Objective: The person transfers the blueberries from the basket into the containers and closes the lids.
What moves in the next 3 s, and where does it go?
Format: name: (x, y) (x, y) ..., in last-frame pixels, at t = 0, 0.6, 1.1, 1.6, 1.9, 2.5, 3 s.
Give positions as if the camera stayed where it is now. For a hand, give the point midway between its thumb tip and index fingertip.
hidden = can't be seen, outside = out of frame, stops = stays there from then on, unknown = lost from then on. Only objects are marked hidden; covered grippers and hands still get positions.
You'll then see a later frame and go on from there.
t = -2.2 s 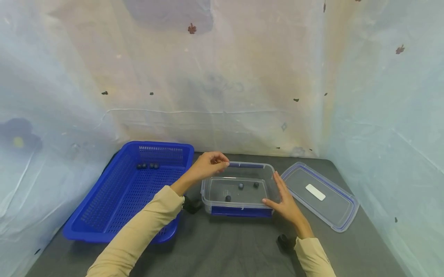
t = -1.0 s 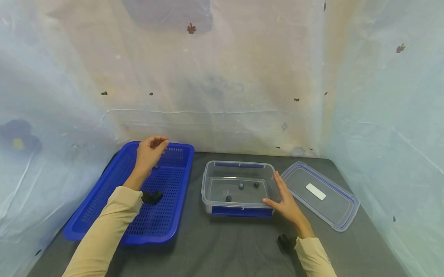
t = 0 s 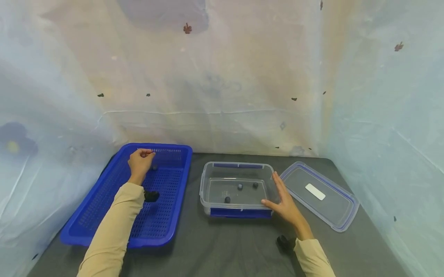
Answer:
blueberry: (155, 167) (155, 167) (155, 167) (155, 167) (157, 168) (155, 163) (157, 152)
left hand: (148, 153) (147, 162) (149, 168) (150, 168) (151, 170) (148, 164) (150, 152)

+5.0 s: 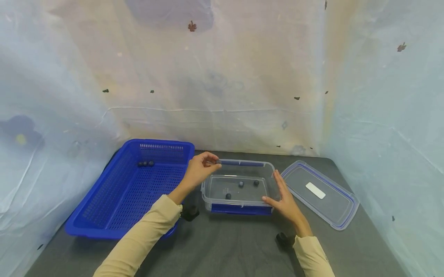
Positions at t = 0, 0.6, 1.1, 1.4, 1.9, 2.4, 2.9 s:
blueberry: (219, 162) (229, 179) (230, 187) (229, 191) (235, 189) stops
left hand: (217, 164) (227, 181) (227, 189) (225, 193) (224, 190) (230, 184) (230, 174)

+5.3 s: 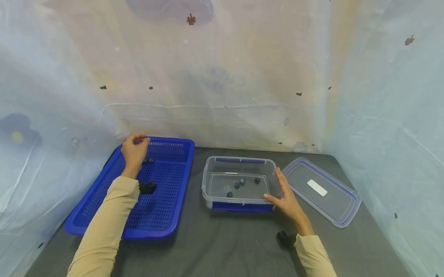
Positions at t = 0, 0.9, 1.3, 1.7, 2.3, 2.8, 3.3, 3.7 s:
blueberry: (151, 161) hidden hidden (153, 162) (154, 162) (153, 148) (162, 135) (183, 137)
left hand: (143, 137) (144, 158) (146, 160) (147, 163) (146, 162) (146, 147) (158, 136) (179, 138)

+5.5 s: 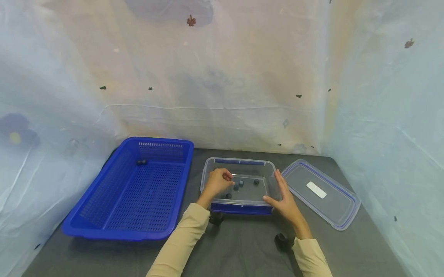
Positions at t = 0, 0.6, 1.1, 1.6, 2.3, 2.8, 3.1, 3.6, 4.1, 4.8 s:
blueberry: (232, 179) (232, 190) stops
left hand: (231, 181) (229, 192) (227, 193) (227, 184) (236, 171) (220, 154) (201, 147) (166, 135) (145, 140) (137, 154)

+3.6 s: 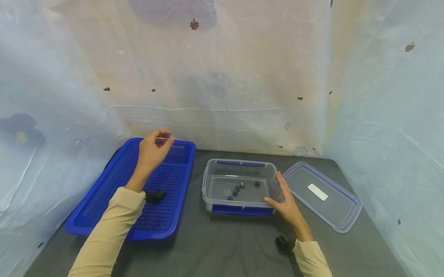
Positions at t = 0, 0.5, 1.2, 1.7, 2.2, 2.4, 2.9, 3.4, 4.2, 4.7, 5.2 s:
blueberry: (146, 162) (146, 162) (146, 162) (146, 162) (146, 162) (146, 162) (149, 164) (151, 159) (152, 137) (163, 131) (187, 132)
left hand: (168, 136) (148, 140) (139, 154) (140, 162) (142, 163) (143, 164) (144, 166) (145, 161) (147, 138) (158, 132) (183, 133)

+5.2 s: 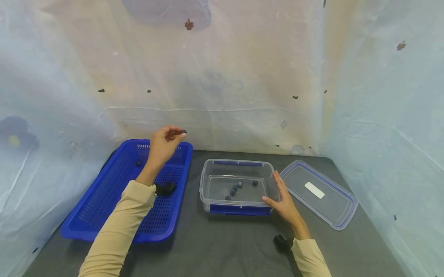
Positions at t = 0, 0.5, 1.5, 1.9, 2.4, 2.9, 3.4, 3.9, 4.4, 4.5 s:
blueberry: (185, 132) (212, 144) (231, 167) (231, 167) (230, 173) (228, 186) stops
left hand: (180, 133) (208, 145) (228, 167) (228, 168) (227, 173) (225, 185) (224, 189) (227, 183) (229, 172) (228, 170)

